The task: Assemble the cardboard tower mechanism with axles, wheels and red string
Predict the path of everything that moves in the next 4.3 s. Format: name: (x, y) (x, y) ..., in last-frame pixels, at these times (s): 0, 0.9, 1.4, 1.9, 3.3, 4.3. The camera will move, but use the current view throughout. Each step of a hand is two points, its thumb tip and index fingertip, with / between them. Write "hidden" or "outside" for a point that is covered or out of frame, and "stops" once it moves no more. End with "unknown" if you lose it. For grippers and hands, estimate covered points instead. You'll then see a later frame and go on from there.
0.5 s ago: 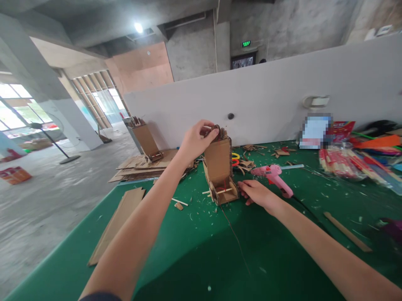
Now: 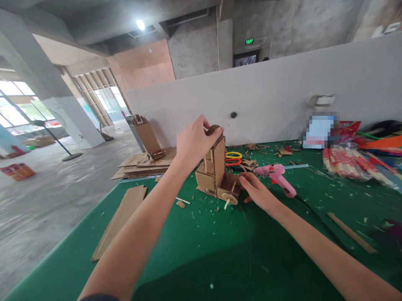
left hand: (221, 130)/(209, 131) (205, 168)/(203, 169) (208, 170)/(208, 168) (211, 170)/(209, 168) (206, 162)/(207, 159) (195, 163)/(195, 161)
right hand: (239, 177)/(237, 176) (233, 186)/(231, 170) (226, 182)/(226, 165) (232, 181)/(227, 171) (232, 182)/(228, 177) (234, 178)/(232, 162)

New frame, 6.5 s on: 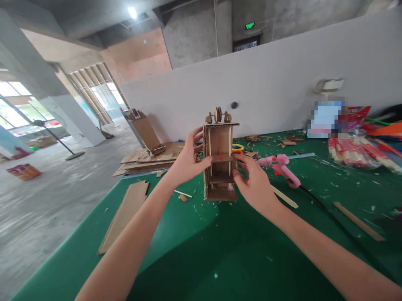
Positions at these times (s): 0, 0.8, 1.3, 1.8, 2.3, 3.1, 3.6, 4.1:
cardboard tower with pulley wheels: (220, 160) (217, 162) (217, 162) (219, 164) (219, 163) (217, 163) (206, 164) (207, 164)
left hand: (213, 158)/(205, 129) (206, 158)/(201, 135) (205, 161)/(202, 136) (211, 174)/(203, 138) (212, 176)/(202, 136) (206, 164)/(206, 150) (190, 175)/(194, 164) (190, 174)/(195, 167)
right hand: (237, 171)/(233, 156) (235, 173)/(232, 158) (235, 174)/(230, 159) (234, 181)/(230, 157) (234, 183)/(230, 163) (227, 185)/(227, 167) (220, 196)/(212, 175) (220, 196)/(212, 174)

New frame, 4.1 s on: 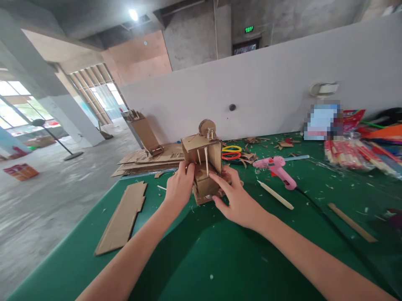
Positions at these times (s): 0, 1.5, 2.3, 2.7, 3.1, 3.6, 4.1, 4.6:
cardboard tower with pulley wheels: (205, 166) (214, 163) (213, 163) (214, 163) (217, 164) stops
left hand: (188, 175)/(193, 168) (198, 177)/(200, 179) (198, 175)/(201, 174) (198, 175)/(202, 171) (200, 175)/(204, 173) (200, 175)/(203, 177) (199, 175)/(202, 180) (200, 176)/(204, 177)
right hand: (217, 197)/(209, 175) (226, 183)/(220, 165) (224, 191)/(215, 175) (224, 191)/(216, 174) (225, 188)/(217, 172) (226, 192)/(217, 176) (225, 194)/(218, 178) (228, 189)/(220, 173)

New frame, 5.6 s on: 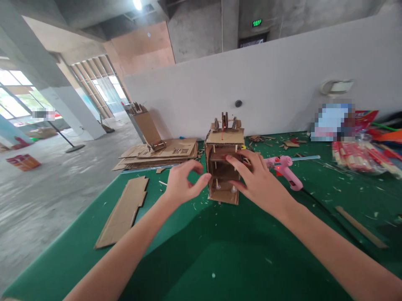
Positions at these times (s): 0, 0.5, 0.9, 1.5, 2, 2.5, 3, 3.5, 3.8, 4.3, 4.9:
left hand: (209, 174)/(204, 168) (217, 139)/(225, 127) (216, 138)/(225, 133) stops
right hand: (235, 178)/(229, 158) (226, 171)/(214, 157) (231, 165)/(216, 149) (227, 175)/(214, 163) (227, 175)/(215, 163) (228, 172)/(216, 159) (228, 179)/(216, 167) (229, 179)/(216, 168) (230, 179)/(217, 169) (230, 177)/(217, 163) (231, 181)/(217, 167)

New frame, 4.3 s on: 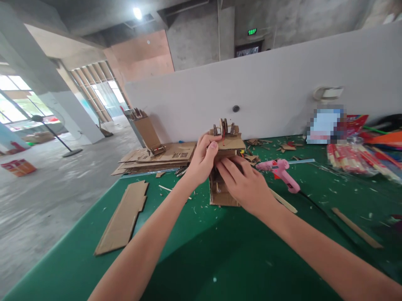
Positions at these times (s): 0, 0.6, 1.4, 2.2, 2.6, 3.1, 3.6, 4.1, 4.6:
cardboard tower with pulley wheels: (225, 166) (225, 167) (211, 172) (213, 180) stops
left hand: (215, 143)/(222, 142) (214, 143)/(223, 141) (193, 145)/(203, 144) (191, 140)/(200, 149) (192, 143)/(200, 149) (192, 145)/(201, 149) (193, 145)/(201, 149) (191, 146)/(200, 149) (188, 132)/(199, 138)
right hand: (229, 181)/(216, 168) (229, 185)/(216, 173) (246, 153)/(242, 144) (227, 150)/(227, 154) (228, 154)/(227, 157) (229, 163)/(227, 164) (229, 167)/(226, 169) stops

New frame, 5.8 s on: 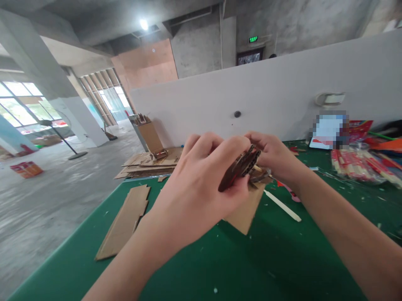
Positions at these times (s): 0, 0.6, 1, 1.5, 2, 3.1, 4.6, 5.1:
cardboard tower with pulley wheels: (237, 194) (228, 185) (226, 182) (214, 178) (195, 170) (195, 172) (209, 175) (208, 174)
left hand: (240, 175)/(255, 158) (233, 175)/(242, 163) (238, 174)/(238, 163) (226, 159)/(230, 145) (187, 141)/(199, 131) (191, 143)/(197, 131) (202, 138)/(205, 133) (202, 139)/(204, 132)
right hand: (238, 151)/(237, 149) (235, 156)/(237, 159) (230, 167)/(232, 167) (231, 162)/(230, 154) (208, 178)/(210, 189) (207, 191)/(198, 183) (207, 178)/(203, 180) (207, 181)/(204, 186)

